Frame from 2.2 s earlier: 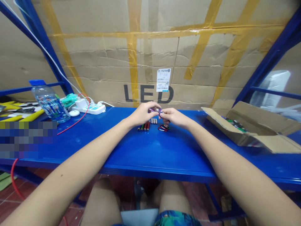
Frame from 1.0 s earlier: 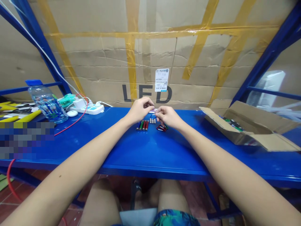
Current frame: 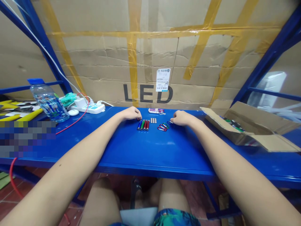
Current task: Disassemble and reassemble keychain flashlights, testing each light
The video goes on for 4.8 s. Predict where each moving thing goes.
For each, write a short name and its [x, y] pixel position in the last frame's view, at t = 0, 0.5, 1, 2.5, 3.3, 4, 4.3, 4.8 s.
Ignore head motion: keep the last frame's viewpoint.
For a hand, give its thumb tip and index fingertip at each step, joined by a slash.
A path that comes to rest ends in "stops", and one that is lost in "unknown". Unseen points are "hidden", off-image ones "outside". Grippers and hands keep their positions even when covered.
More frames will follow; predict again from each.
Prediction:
silver flashlight body: [153, 112] [153, 112] [153, 112] [153, 112] [155, 112] [159, 106] [158, 108] [156, 109]
silver carabiner clip: [163, 113] [163, 113] [163, 113] [163, 113] [163, 113] [166, 107] [165, 108] hidden
silver flashlight end cap: [159, 112] [159, 112] [159, 112] [159, 112] [159, 112] [164, 107] [162, 108] [160, 109]
left hand: [140, 118]/[142, 120] [140, 118]/[142, 120] [140, 116]/[142, 118] [141, 118]/[142, 120] [153, 111]/[154, 112] [162, 107]/[161, 107] [160, 110]/[159, 110] [157, 107]/[156, 112]
right hand: [171, 120]/[173, 121] [169, 120]/[168, 119] [170, 122]/[167, 122] [170, 123]/[169, 124] [170, 115]/[168, 116] [163, 109]/[160, 107] [161, 110]/[165, 115] [162, 109]/[160, 113]

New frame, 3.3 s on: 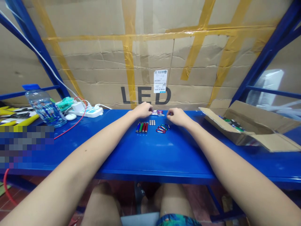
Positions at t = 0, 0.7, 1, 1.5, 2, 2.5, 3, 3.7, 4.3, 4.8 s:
silver flashlight body: [153, 114] [157, 109] [156, 110] [154, 111] [154, 112] hidden hidden hidden hidden [129, 125]
silver carabiner clip: [161, 115] [164, 109] [163, 110] hidden hidden hidden hidden hidden hidden [162, 115]
silver flashlight end cap: [158, 114] [162, 109] [160, 110] [158, 111] hidden hidden hidden hidden hidden hidden
left hand: [151, 113]/[152, 114] [160, 109]/[160, 109] [158, 112]/[157, 112] [155, 109]/[154, 115] [152, 114]/[153, 116] [151, 118]/[154, 118] [146, 115]/[151, 117] [147, 117]/[152, 119] [143, 111]/[144, 109] [135, 122]/[132, 123]
right hand: [169, 117]/[166, 117] [161, 111]/[159, 109] [159, 112]/[163, 117] [160, 111]/[158, 116] [163, 113]/[165, 119] [164, 115]/[165, 119] [158, 113]/[159, 117] [157, 114]/[157, 118] [162, 111]/[161, 116] [164, 112]/[162, 117]

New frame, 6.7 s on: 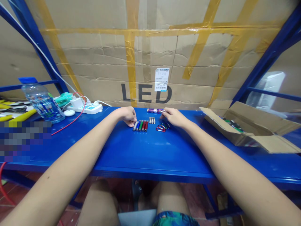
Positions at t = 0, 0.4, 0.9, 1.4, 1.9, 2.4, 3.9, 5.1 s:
silver carabiner clip: [162, 115] [162, 113] [160, 112] [160, 110] [161, 112] [163, 112] [173, 121] [172, 123]
silver flashlight end cap: hidden hidden [157, 110] [157, 109] [157, 111] [146, 103] [137, 117] [137, 120]
left hand: [137, 123]/[136, 122] [138, 114]/[138, 115] [158, 112]/[158, 111] [156, 109]/[154, 109] [156, 111]/[157, 112] [146, 104]/[145, 104] [135, 117]/[137, 118] [136, 120]/[137, 121]
right hand: [163, 112]/[162, 118] [162, 112]/[162, 118] [155, 110]/[159, 118] [157, 106]/[160, 107] [156, 111]/[161, 111] [161, 110]/[160, 112] [172, 118]/[171, 117] [171, 120]/[168, 120]

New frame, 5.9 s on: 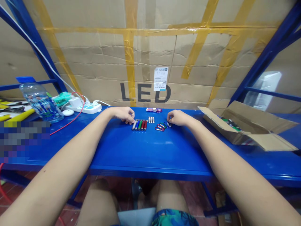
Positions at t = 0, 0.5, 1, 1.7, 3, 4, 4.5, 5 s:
left hand: [135, 124]/[131, 122] [135, 122]/[131, 121] [134, 119]/[130, 119] [154, 111]/[154, 111] [155, 108]/[156, 110] [151, 112]/[153, 113] [150, 114]/[152, 115] [147, 112]/[151, 114]
right hand: [172, 121]/[168, 123] [172, 122]/[168, 123] [172, 123]/[169, 123] [171, 113]/[169, 115] [160, 108]/[158, 112] [162, 109]/[160, 112] [161, 111]/[161, 115] [159, 110]/[160, 114]

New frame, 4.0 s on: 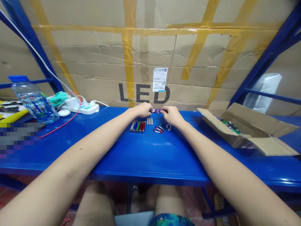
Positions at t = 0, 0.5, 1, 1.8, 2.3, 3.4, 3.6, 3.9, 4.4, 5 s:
purple flashlight body: [152, 111] [153, 112] hidden hidden hidden hidden [121, 123] [123, 124] [129, 126] [129, 126]
left hand: [150, 114]/[151, 115] [149, 116]/[151, 117] [146, 113]/[150, 115] [147, 115]/[152, 117] [146, 115]/[151, 117] [130, 120]/[128, 120] [129, 120]/[127, 119] [127, 120]/[127, 121] [131, 123]/[131, 123] [133, 114]/[134, 115]

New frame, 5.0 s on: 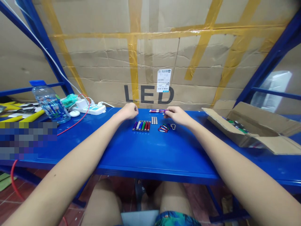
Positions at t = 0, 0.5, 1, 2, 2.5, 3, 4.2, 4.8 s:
purple carabiner clip: [166, 115] [161, 113] [159, 113] [171, 110] [180, 123] stops
purple flashlight end cap: [165, 112] [158, 111] [157, 112] [149, 105] [136, 119] stops
left hand: [138, 114]/[139, 115] [156, 114]/[158, 114] [157, 112]/[158, 113] [148, 107]/[150, 107] [134, 119]/[136, 120] [135, 123]/[136, 121] stops
right hand: [165, 111]/[165, 116] [158, 114]/[158, 117] [159, 115]/[153, 111] [170, 110]/[167, 110] [179, 124]/[180, 123] stops

